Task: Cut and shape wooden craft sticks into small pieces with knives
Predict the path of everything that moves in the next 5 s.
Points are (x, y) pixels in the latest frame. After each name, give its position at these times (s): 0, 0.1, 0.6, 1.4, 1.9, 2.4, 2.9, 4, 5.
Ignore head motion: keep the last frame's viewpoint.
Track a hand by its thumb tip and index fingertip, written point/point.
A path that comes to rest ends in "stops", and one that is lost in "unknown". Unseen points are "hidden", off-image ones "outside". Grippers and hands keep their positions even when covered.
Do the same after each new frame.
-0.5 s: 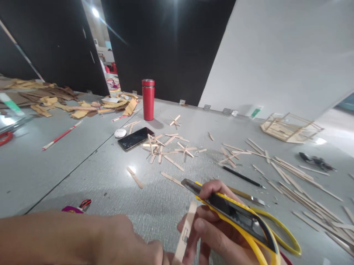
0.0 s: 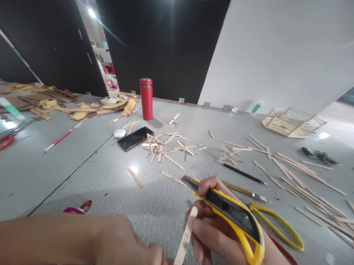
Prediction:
yellow and black utility knife: (224, 206) (229, 206) (233, 217) (216, 213) (224, 209) (226, 211) (253, 224) (225, 236) (230, 229)
notched wooden craft stick: (186, 236) (191, 233) (184, 239) (178, 190) (182, 208) (184, 212) (180, 216) (184, 217) (184, 217)
right hand: (191, 211)/(201, 198) (193, 212)/(206, 196) (182, 221)/(203, 203) (178, 205)/(195, 200) (187, 202)/(203, 193) (190, 202)/(202, 193) (212, 202)/(211, 203) (200, 217)/(202, 231) unknown

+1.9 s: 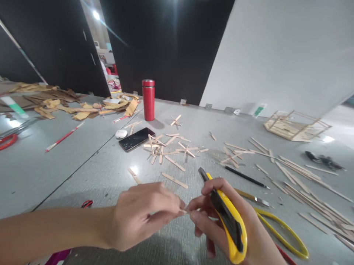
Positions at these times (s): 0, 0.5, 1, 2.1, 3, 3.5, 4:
yellow and black utility knife: (226, 213) (228, 215) (255, 230) (226, 241) (231, 234) (234, 230) (250, 240)
notched wooden craft stick: (183, 211) (185, 215) (180, 219) (185, 220) (184, 221) (176, 226) (183, 220)
right hand: (188, 205)/(204, 196) (191, 205)/(203, 196) (213, 206)/(212, 207) (200, 220)/(202, 235) unknown

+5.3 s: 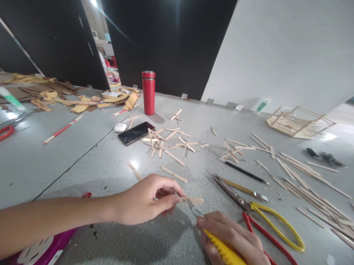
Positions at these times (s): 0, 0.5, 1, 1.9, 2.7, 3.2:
yellow and black utility knife: hidden (244, 235) (245, 237) (227, 238) (234, 242) (211, 259)
notched wooden craft stick: (187, 200) (193, 210) (191, 210) (184, 215) (185, 217) (185, 217)
left hand: (182, 198)/(185, 205) (181, 211)/(193, 212) (182, 209)/(189, 211) (163, 243)/(193, 231) (168, 241)/(193, 229) (170, 245)/(192, 227)

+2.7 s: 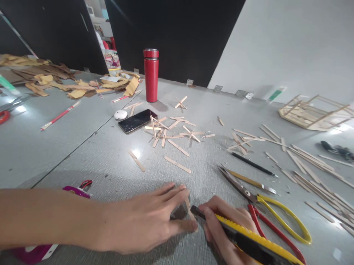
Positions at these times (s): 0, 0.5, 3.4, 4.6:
yellow and black utility knife: (244, 238) (217, 252) (238, 234) hidden
left hand: (171, 230)/(197, 220) (173, 234)/(197, 218) (175, 231)/(196, 215) (178, 230)/(201, 217)
right hand: (206, 210)/(205, 229) (197, 233)/(209, 258) (196, 202)/(198, 224) unknown

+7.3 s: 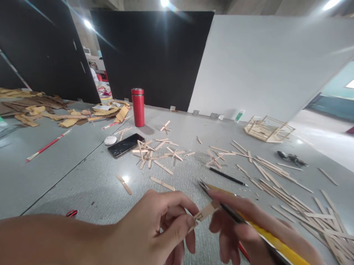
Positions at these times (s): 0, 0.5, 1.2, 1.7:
yellow and black utility knife: hidden hidden (230, 231) (225, 218)
notched wooden craft stick: (199, 218) (200, 221) (172, 216) (176, 216)
left hand: (201, 214)/(198, 227) (200, 224)/(200, 229) (162, 237)/(172, 224) (166, 249)/(183, 227)

